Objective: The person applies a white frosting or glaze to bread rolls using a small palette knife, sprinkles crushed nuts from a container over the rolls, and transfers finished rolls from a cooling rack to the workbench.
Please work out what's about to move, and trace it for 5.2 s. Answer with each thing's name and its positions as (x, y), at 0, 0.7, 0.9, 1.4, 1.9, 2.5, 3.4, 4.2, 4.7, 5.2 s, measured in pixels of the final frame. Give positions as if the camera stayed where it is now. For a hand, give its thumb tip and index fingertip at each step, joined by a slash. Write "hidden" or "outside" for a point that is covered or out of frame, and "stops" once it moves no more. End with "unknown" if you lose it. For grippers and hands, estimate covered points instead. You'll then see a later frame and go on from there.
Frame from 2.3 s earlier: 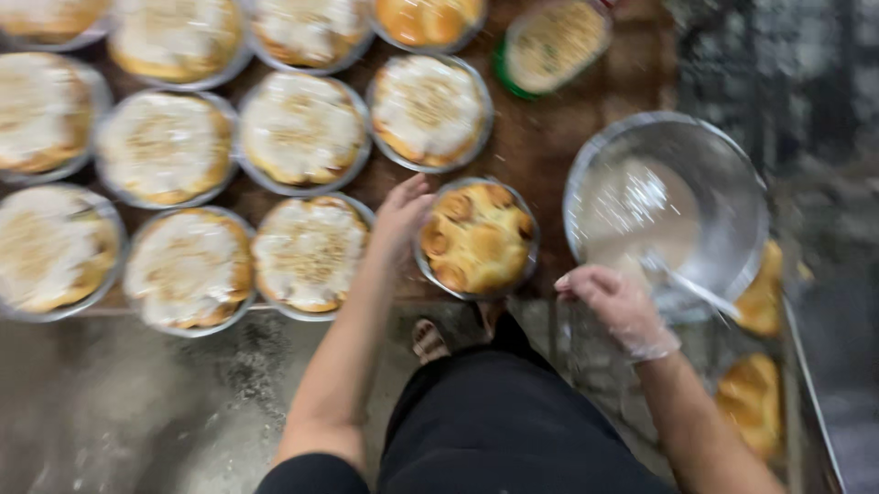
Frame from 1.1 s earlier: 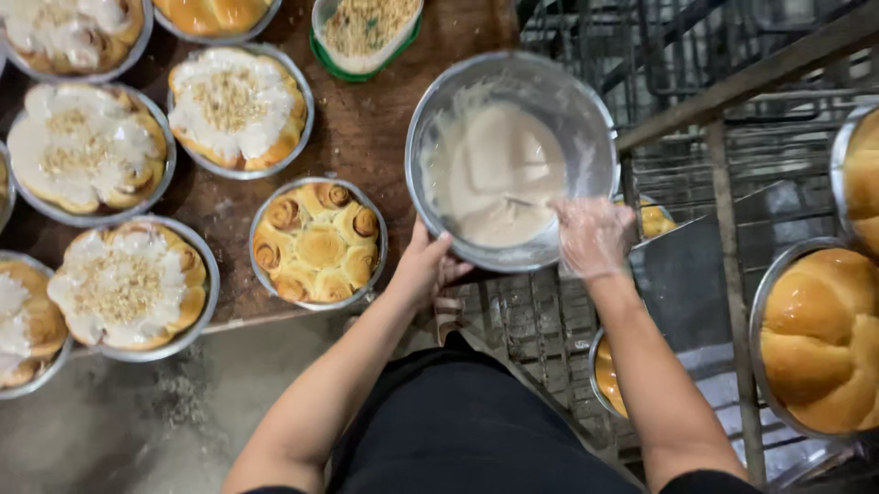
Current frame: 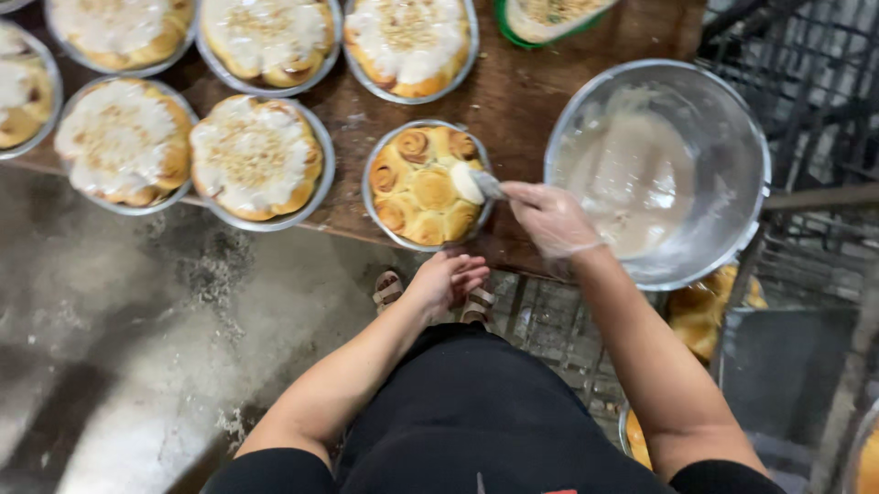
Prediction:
round metal pan of cinnamon rolls: (429, 185) (401, 199) (409, 211) (410, 213) (409, 207) (419, 208) (436, 220) (440, 212) (439, 194) (438, 190)
small metal spreading knife: (492, 188) (414, 203) (437, 174) (419, 226) (423, 227) (455, 207) (451, 233) (468, 211) (596, 212) (564, 197)
left hand: (467, 258)/(470, 248) (396, 249)/(398, 239) (390, 254)/(396, 241) (374, 246)/(382, 231) (364, 229)/(371, 221) (365, 198)/(367, 198) (401, 261)/(402, 259) (400, 238)/(402, 235) (380, 234)/(378, 221) (418, 242)/(419, 231)
right hand: (515, 203)/(504, 193) (445, 211)/(432, 200) (467, 190)/(454, 179) (459, 224)/(438, 219) (468, 234)/(448, 225) (487, 215)/(473, 201) (493, 240)/(470, 231) (497, 223)/(478, 207) (622, 225)/(611, 209) (576, 226)/(568, 207)

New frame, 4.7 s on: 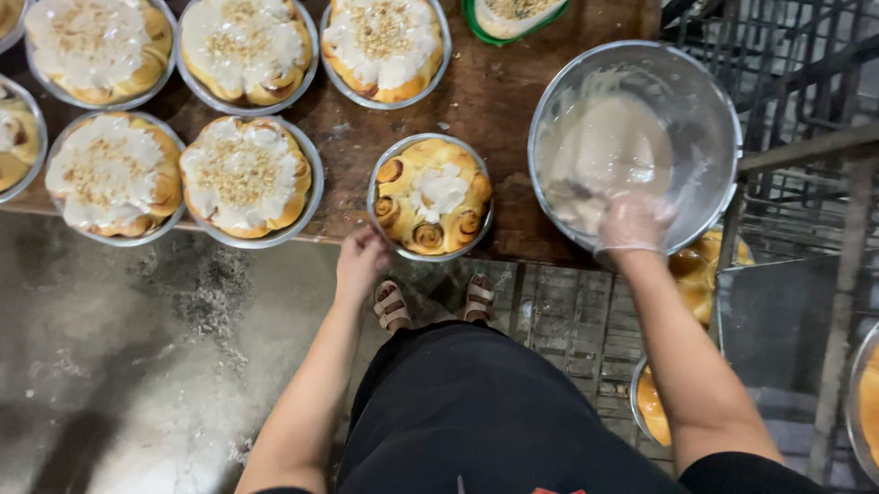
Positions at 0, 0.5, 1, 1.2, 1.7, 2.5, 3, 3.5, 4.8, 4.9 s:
small metal spreading knife: (591, 196) (557, 185) (452, 211) (451, 218) (459, 239) (461, 234) (589, 206) (549, 190) (467, 229) (526, 197)
left hand: (378, 243)/(374, 230) (417, 247)/(416, 235) (434, 246)/(430, 236) (429, 246)/(426, 234) (425, 238)/(423, 230) (426, 240)/(423, 227) (384, 241)/(380, 226) (415, 244)/(411, 232) (422, 245)/(417, 231) (399, 243)/(397, 231)
right hand: (617, 206)/(605, 191) (572, 213)/(562, 195) (475, 225)/(466, 217) (487, 224)/(474, 220) (491, 244)/(468, 234) (486, 233)/(474, 224) (594, 217)/(599, 208) (564, 212)/(555, 199) (513, 242)/(491, 225) (568, 223)/(538, 210)

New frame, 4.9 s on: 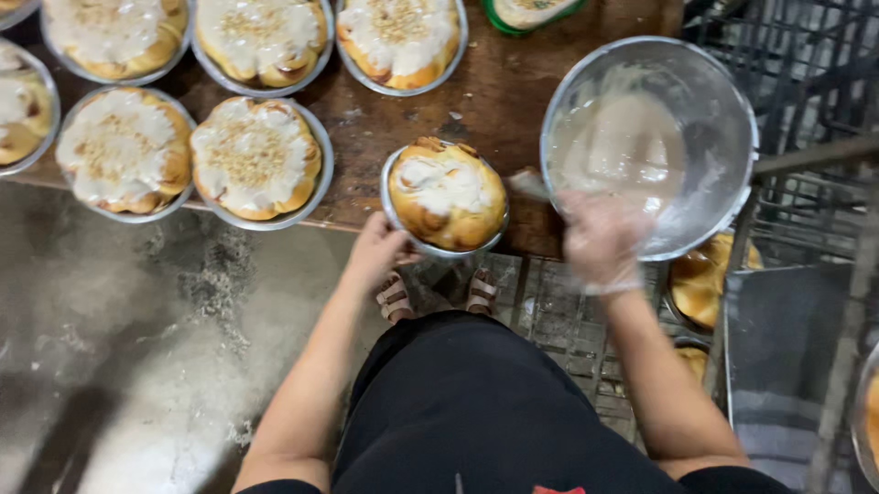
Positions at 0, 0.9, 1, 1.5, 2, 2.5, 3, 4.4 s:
small metal spreading knife: (538, 189) (476, 181) (464, 190) (464, 173) (480, 182) (469, 179) (479, 219) (587, 198)
left hand: (407, 232)/(406, 221) (451, 232)/(449, 222) (449, 229)/(446, 221) (452, 232)/(447, 225) (443, 231)/(439, 222) (435, 231)/(432, 220) (432, 229)/(428, 222) (383, 226)/(381, 216)
right hand: (580, 216)/(550, 203) (514, 207)/(502, 192) (492, 207)/(480, 186) (500, 182)/(479, 174) (520, 178)/(499, 181) (502, 187)/(486, 185) (524, 202)/(495, 212) (600, 210)/(599, 201)

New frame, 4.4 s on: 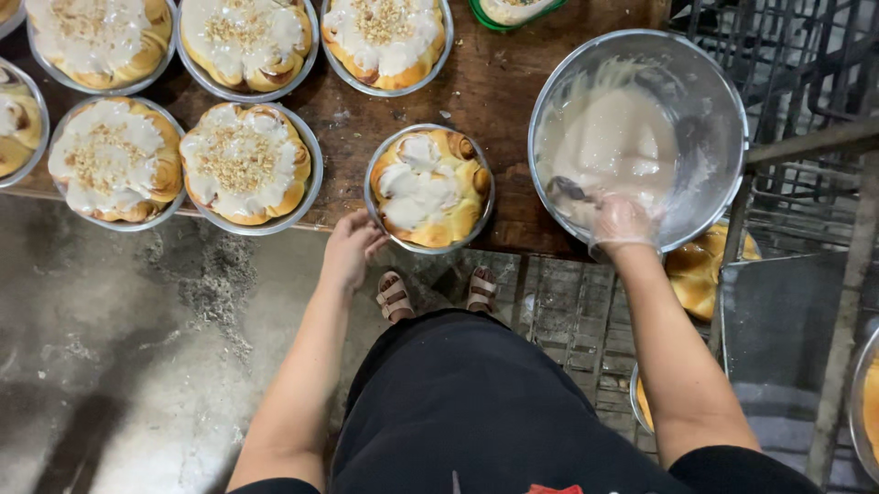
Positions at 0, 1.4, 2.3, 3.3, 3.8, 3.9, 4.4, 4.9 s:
small metal spreading knife: (575, 192) (467, 217) (539, 184) (479, 207) (575, 210) (567, 200) (444, 202) (450, 209)
left hand: (374, 227)/(372, 216) (418, 223)/(415, 214) (417, 233)/(415, 222) (412, 227)/(412, 217) (400, 247)/(400, 237) (404, 239)/(404, 227) (421, 229)/(420, 220) (429, 232)/(426, 225)
right hand: (589, 204)/(588, 195) (506, 224)/(482, 217) (561, 206)/(550, 193) (525, 224)/(509, 219) (603, 220)/(590, 213) (585, 218)/(574, 207) (479, 210)/(463, 205) (491, 207)/(464, 206)

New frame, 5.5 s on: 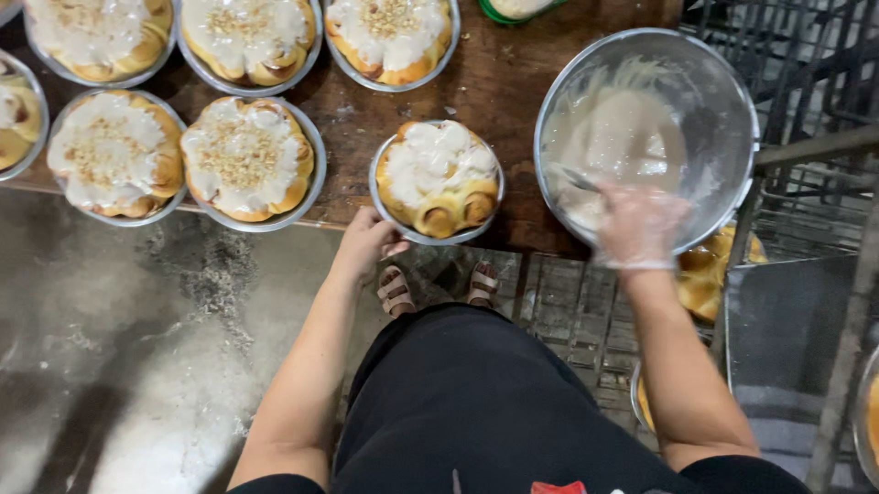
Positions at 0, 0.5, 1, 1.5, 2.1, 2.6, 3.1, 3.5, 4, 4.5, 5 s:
small metal spreading knife: (582, 184) (578, 204) (472, 178) (470, 168) (512, 202) (570, 197) (477, 196) (465, 193) (477, 204) (574, 180) (503, 175)
left hand: (398, 220)/(400, 213) (418, 232)/(418, 222) (433, 228)/(430, 213) (437, 226)/(434, 214) (416, 222)/(416, 206) (410, 242)/(411, 232) (419, 229)/(417, 215) (420, 230)/(417, 214) (415, 218)/(413, 204) (403, 238)/(401, 229) (432, 226)/(426, 216)
right hand: (609, 201)/(591, 190) (598, 221)/(591, 212) (492, 191)/(482, 185) (492, 168)/(481, 172) (554, 212)/(533, 203) (577, 209)/(571, 210) (505, 187)/(486, 194) (502, 200)/(481, 197) (515, 221)/(490, 209) (582, 196)/(581, 191) (531, 193)/(520, 179)

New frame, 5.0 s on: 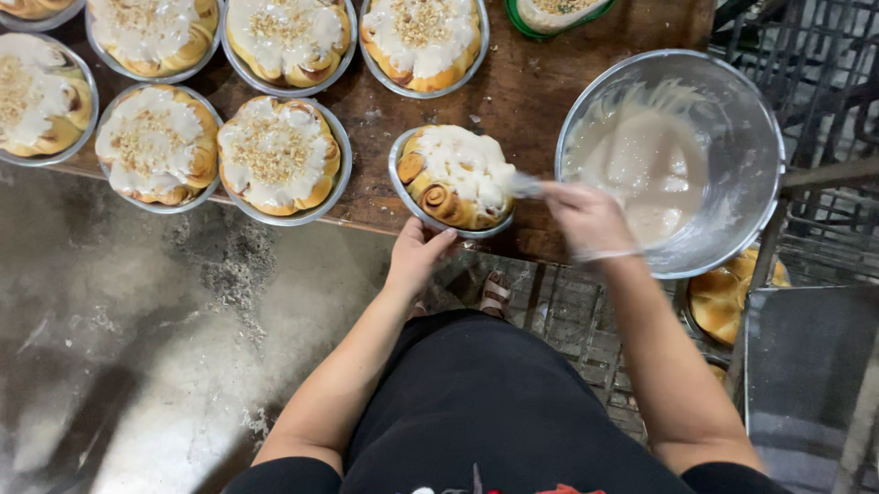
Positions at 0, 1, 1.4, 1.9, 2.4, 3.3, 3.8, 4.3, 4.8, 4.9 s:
round metal pan of cinnamon rolls: (452, 180) (447, 183) (446, 185) (444, 189) (459, 195) (463, 196) (468, 198) (446, 205) (434, 197) (434, 197)
small metal spreading knife: (525, 185) (486, 209) (574, 204) (588, 216) (464, 201) (477, 212) (487, 188) (473, 188) (470, 197) (478, 204)
left hand: (451, 231)/(445, 221) (446, 224)/(441, 214) (424, 228)/(422, 211) (393, 226)/(389, 214) (439, 223)/(436, 216) (445, 218)/(442, 214) (447, 225)/(447, 215) (411, 228)/(411, 221) (387, 222)/(387, 209) (397, 242)/(397, 229)
right hand: (551, 205)/(542, 191) (517, 223)/(494, 214) (607, 215)/(584, 203) (601, 231)/(593, 219) (502, 216)/(489, 211) (518, 225)/(498, 214) (529, 188)/(500, 187) (516, 182)/(493, 180) (514, 208)/(493, 194) (503, 204)/(484, 194)

